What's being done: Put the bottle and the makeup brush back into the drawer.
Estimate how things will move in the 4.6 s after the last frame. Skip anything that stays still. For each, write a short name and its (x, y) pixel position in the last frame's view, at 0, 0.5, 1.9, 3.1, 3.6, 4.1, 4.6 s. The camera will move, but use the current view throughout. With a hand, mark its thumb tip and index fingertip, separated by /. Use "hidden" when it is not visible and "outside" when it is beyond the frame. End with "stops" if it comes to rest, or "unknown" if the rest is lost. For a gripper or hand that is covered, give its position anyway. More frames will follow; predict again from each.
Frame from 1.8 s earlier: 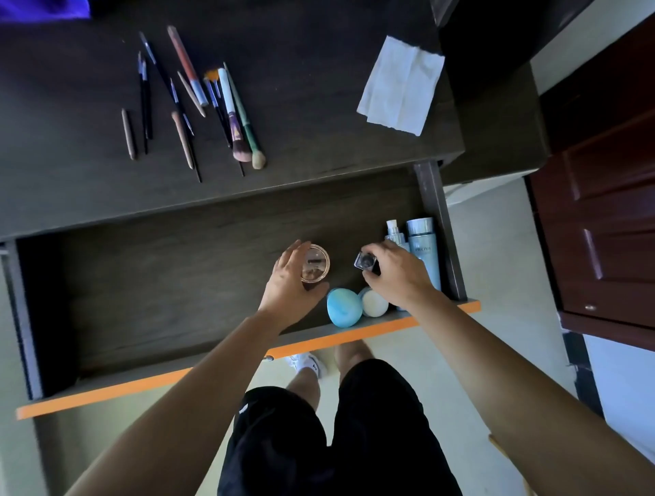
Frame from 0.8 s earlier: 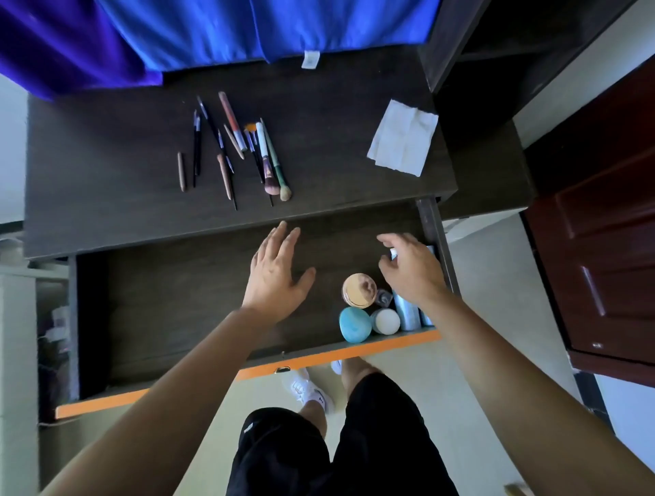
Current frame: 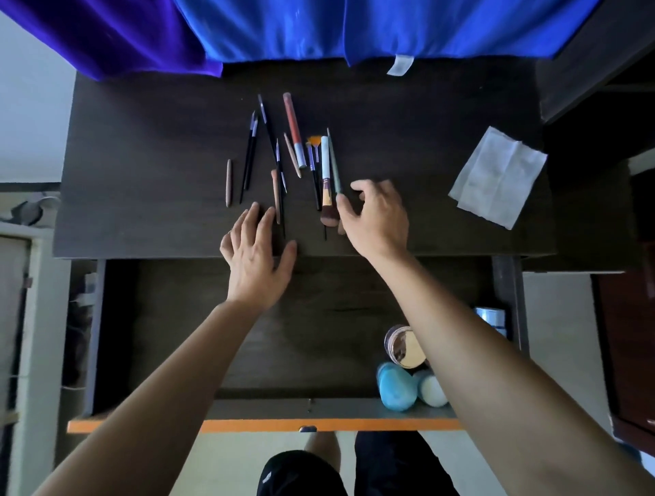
white-handled blush brush: (326, 182) (337, 176) (310, 295) (349, 346) stops
green-handled makeup brush: (335, 169) (335, 169) (378, 287) (370, 344) stops
orange-bristled fan brush: (318, 184) (318, 184) (318, 184) (318, 184) (318, 184) (314, 186) (364, 182)
left hand: (293, 244)/(270, 211) (330, 198)/(329, 156) (307, 307)/(306, 299) (292, 292)/(288, 272) (272, 239)/(257, 215) (268, 232)/(259, 219) (290, 213)/(271, 202)
right hand: (340, 194)/(352, 186) (366, 190)/(387, 180) (392, 289)/(394, 283) (408, 262)/(404, 261) (334, 211)/(340, 198) (312, 177)/(327, 170) (362, 180)/(364, 177)

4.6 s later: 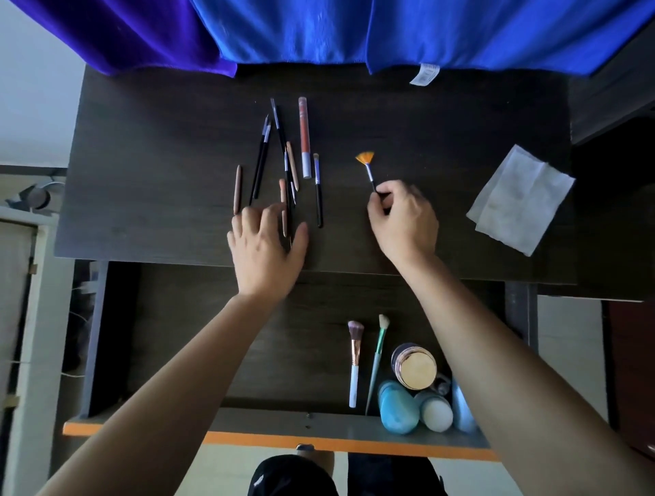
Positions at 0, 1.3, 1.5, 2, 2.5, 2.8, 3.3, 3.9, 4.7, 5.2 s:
orange-bristled fan brush: (378, 197) (394, 238) (368, 298) (331, 369) (339, 362) stops
black eyeshadow brush with silver ferrule: (318, 190) (303, 239) (283, 289) (285, 369) (315, 365) (335, 371) (343, 374) stops
short pink pointed brush: (237, 189) (237, 189) (237, 189) (237, 189) (237, 189) (237, 189) (237, 189) (237, 189) (242, 194) (229, 254)
short pink round-tipped brush: (283, 206) (283, 206) (283, 206) (283, 206) (283, 206) (283, 206) (283, 206) (283, 206) (315, 200) (329, 242)
left hand: (299, 226)/(280, 213) (300, 226)/(306, 231) (281, 273)/(287, 269) (288, 356)/(293, 349) (313, 355)/(317, 348) (320, 366)/(333, 352) (268, 337)/(273, 310) (230, 230)/(216, 198) (233, 198)/(232, 181) (225, 252)/(232, 242)
right hand: (376, 196)/(379, 191) (389, 228)/(390, 227) (374, 278)/(374, 276) (335, 357)/(338, 347) (346, 355)/(349, 341) (368, 352)/(367, 337) (354, 330)/(356, 315) (277, 228)/(290, 214) (313, 206)/(314, 206) (325, 250)/(331, 248)

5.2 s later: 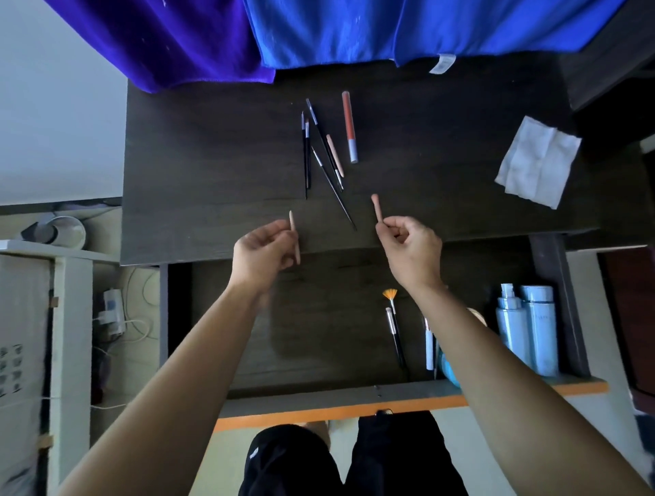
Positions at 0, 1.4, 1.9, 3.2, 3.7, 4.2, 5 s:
short pink pointed brush: (295, 237) (360, 357) (375, 360) (388, 361) stops
short pink round-tipped brush: (380, 218) (388, 359) (386, 361) (407, 356) stops
short pink slim brush: (335, 155) (335, 155) (335, 155) (348, 159) (385, 200) (372, 337) (386, 357)
left hand: (292, 236)/(295, 227) (358, 352)/(360, 349) (369, 344)/(367, 348) (310, 203)/(288, 178) (319, 224)/(295, 194) (334, 363)/(322, 326) (334, 362)/(324, 325)
right hand: (381, 223)/(383, 222) (387, 358)/(387, 362) (387, 363)/(390, 369) (350, 162)/(349, 159) (387, 205)/(389, 200) (371, 338)/(372, 336) (376, 348)/(387, 348)

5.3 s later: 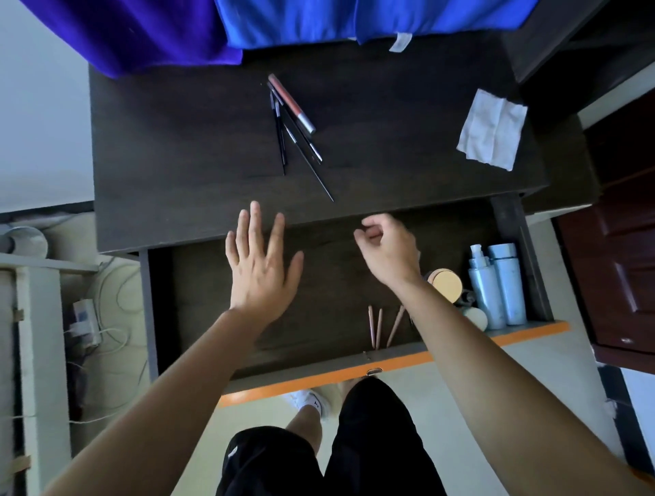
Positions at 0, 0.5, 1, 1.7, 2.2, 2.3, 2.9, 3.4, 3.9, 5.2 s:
bunch of thin black detail brushes: (302, 141) (300, 136) (290, 147) (331, 137) (371, 137) (371, 137) (363, 154) (310, 322) (324, 351) (344, 352)
pair of thin black liner brushes: (279, 131) (279, 131) (274, 136) (300, 151) (315, 161) (316, 163) (296, 186) (228, 320) (275, 334) (327, 355)
left hand: (297, 255)/(279, 220) (274, 173)/(248, 150) (245, 169)/(233, 149) (268, 177)/(253, 146) (300, 163)/(303, 155) (303, 165)/(302, 158) (294, 196)/(293, 188) (229, 318)/(235, 308) (278, 335)/(288, 325) (319, 351)/(320, 347)
right hand: (357, 230)/(362, 224) (311, 148)/(313, 139) (297, 150)/(292, 139) (334, 139)/(333, 141) (376, 142)/(374, 144) (377, 142)/(373, 144) (371, 164)/(366, 168) (314, 323)/(314, 319) (345, 331)/(341, 323) (365, 333)/(354, 332)

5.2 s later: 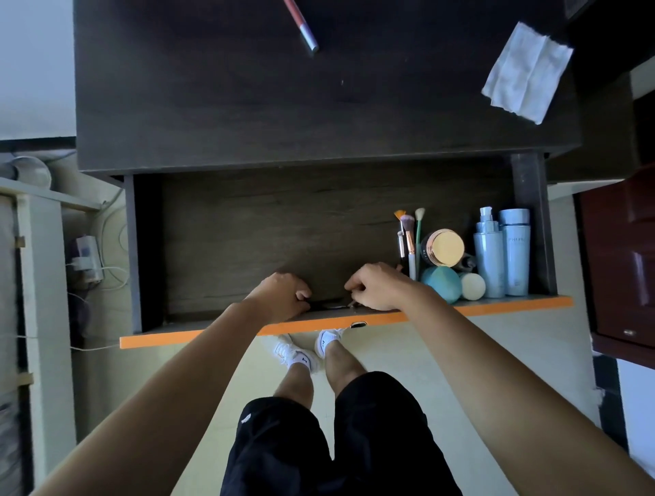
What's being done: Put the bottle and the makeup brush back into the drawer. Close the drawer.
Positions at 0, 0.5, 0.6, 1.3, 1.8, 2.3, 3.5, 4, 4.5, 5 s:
bunch of thin black detail brushes: (332, 304) (308, 304) (308, 304) (308, 304) (308, 304) (308, 304) (308, 304) (308, 304) (308, 304) hidden
pair of thin black liner brushes: (312, 305) (294, 300) (294, 300) (294, 300) (294, 300) (294, 300) (294, 300) (294, 300) (294, 300) hidden
red lip gloss tube with silver cap: (300, 20) (300, 20) (300, 20) (317, 75) (230, 245) (197, 315) (199, 306) (199, 306) (199, 306) hidden
dark drawer with orange front: (341, 243) (341, 243) (341, 243) (341, 243) (341, 243) (341, 243) (341, 243) (355, 229) (351, 194) (345, 180)
left hand: (305, 300)/(307, 297) (267, 129)/(239, 88) (266, 127)/(236, 91) (265, 131)/(239, 97) (148, 252)/(124, 221) (151, 258)/(125, 226) (307, 335)/(291, 298) (314, 299)/(292, 267) (307, 244)/(283, 209) (303, 187)/(275, 147)
right hand: (355, 288)/(344, 286) (337, 109)/(351, 79) (321, 85)/(340, 53) (331, 101)/(332, 91) (257, 254)/(252, 248) (216, 305)/(208, 298) (385, 315)/(428, 292) (388, 286)/(424, 258) (384, 234)/(421, 204) (395, 187)/(424, 141)

